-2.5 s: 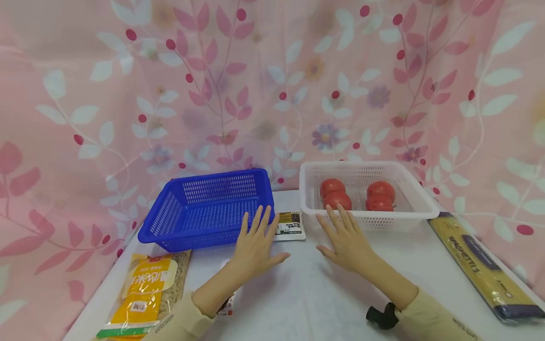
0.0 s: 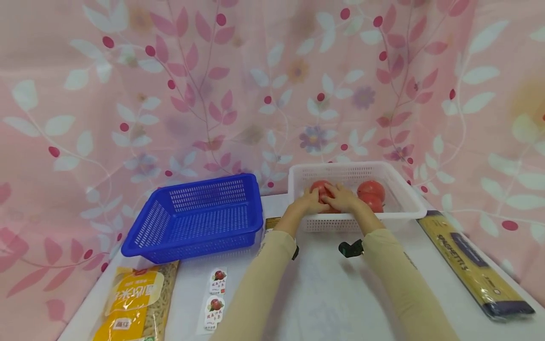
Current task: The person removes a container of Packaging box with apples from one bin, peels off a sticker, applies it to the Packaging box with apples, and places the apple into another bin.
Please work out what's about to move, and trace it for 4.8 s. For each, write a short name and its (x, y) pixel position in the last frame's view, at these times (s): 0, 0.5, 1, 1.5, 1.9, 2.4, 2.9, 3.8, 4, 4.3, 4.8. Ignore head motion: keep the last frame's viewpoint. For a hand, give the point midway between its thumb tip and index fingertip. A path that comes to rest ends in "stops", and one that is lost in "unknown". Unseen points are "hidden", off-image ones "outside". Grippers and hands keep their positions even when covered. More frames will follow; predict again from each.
clear plastic box of red fruit: (323, 194) (322, 194) (320, 192) (322, 192) (322, 192) (323, 191) (327, 187) (310, 182) (305, 187) (299, 199) (289, 223)
left hand: (323, 197) (323, 197) (322, 196) (323, 196) (323, 198) (325, 194) (328, 187) (313, 186) (308, 192) (300, 206) (289, 238)
right hand: (323, 190) (320, 192) (319, 191) (322, 190) (322, 190) (325, 187) (327, 180) (313, 178) (310, 183) (303, 195) (294, 224)

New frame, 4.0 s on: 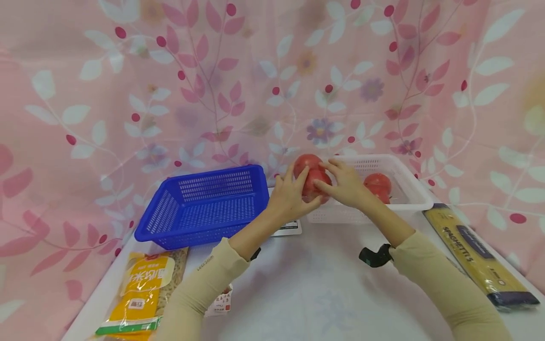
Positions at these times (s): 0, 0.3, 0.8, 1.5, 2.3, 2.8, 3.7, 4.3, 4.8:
clear plastic box of red fruit: (313, 177) (306, 189) (297, 211) (295, 255) (292, 273) stops
white sticker backing strip: (221, 302) (221, 302) (221, 302) (221, 302) (221, 302) (221, 302) (221, 302) (221, 302) (219, 291)
left hand: (315, 183) (307, 196) (296, 226) (290, 276) (285, 299) (284, 301) (264, 297) (249, 314) (252, 332)
right hand: (317, 174) (310, 185) (301, 212) (300, 260) (295, 282) (295, 282) (294, 272) (267, 274) (235, 289)

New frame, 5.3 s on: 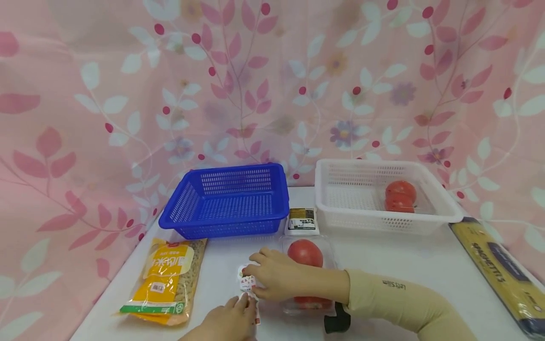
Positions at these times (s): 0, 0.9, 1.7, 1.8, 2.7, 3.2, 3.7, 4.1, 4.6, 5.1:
apple label sticker: (246, 277) hidden hidden hidden (289, 230) (290, 217) (291, 217) (295, 218) stops
white sticker backing strip: (248, 289) (255, 298) (255, 273) (258, 270) (288, 244) (294, 236) (295, 240) (295, 238) (296, 247) (297, 250)
left hand: (253, 325) (251, 296) (252, 275) (253, 272) (285, 241) (274, 229) (283, 236) (284, 239) (288, 249) (292, 252)
right hand: (246, 284) (252, 283) (254, 273) (254, 271) (287, 246) (289, 236) (289, 237) (290, 240) (296, 231) (301, 225)

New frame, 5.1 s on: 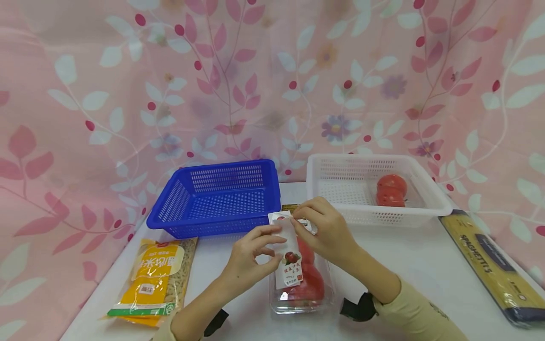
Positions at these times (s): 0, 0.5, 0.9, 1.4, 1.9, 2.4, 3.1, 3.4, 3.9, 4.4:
apple label sticker: (287, 217) (295, 204) (302, 211) (303, 222) (299, 240) (296, 253) (296, 264) (296, 265) hidden hidden
white sticker backing strip: (286, 249) (285, 249) (257, 241) (243, 279) (235, 285) (235, 296) stops
left hand: (282, 250) (281, 250) (254, 243) (242, 269) (237, 277) (261, 263) (293, 262) (295, 261) (295, 257) (301, 256)
right hand: (290, 223) (301, 215) (304, 223) (302, 235) (299, 252) (298, 265) (297, 273) (297, 277) (290, 285) (292, 294)

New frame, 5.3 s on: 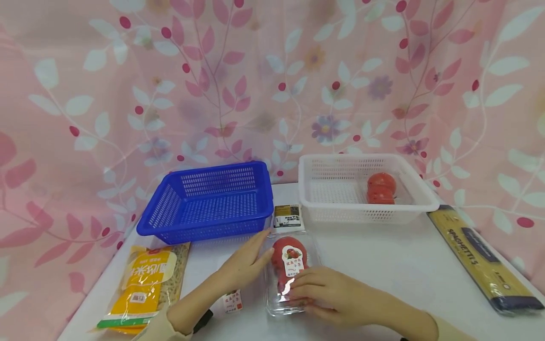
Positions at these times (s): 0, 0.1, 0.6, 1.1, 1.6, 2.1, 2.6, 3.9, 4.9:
clear plastic box of red fruit: (293, 272) (293, 272) (293, 272) (295, 270) (294, 268) (291, 269) (284, 251) (226, 191) (208, 200)
apple label sticker: (293, 260) (293, 260) (293, 260) (294, 258) (293, 258) (290, 258) (283, 241) (223, 175) (205, 190)
left hand: (270, 241) (265, 242) (278, 265) (287, 279) (291, 280) (290, 283) (281, 270) (219, 189) (200, 201)
right hand: (295, 304) (298, 295) (305, 271) (301, 275) (297, 275) (293, 277) (288, 263) (224, 188) (207, 199)

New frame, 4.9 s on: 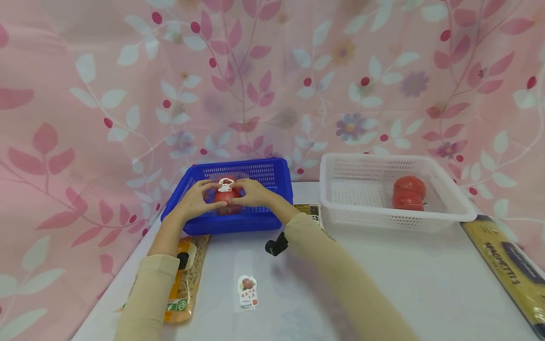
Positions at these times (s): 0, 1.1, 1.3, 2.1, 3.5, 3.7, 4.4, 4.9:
apple label sticker: (226, 185) (224, 195) stops
right hand: (226, 194) (225, 204) (225, 203) (242, 199) (415, 188) (413, 187) (405, 192) (403, 195)

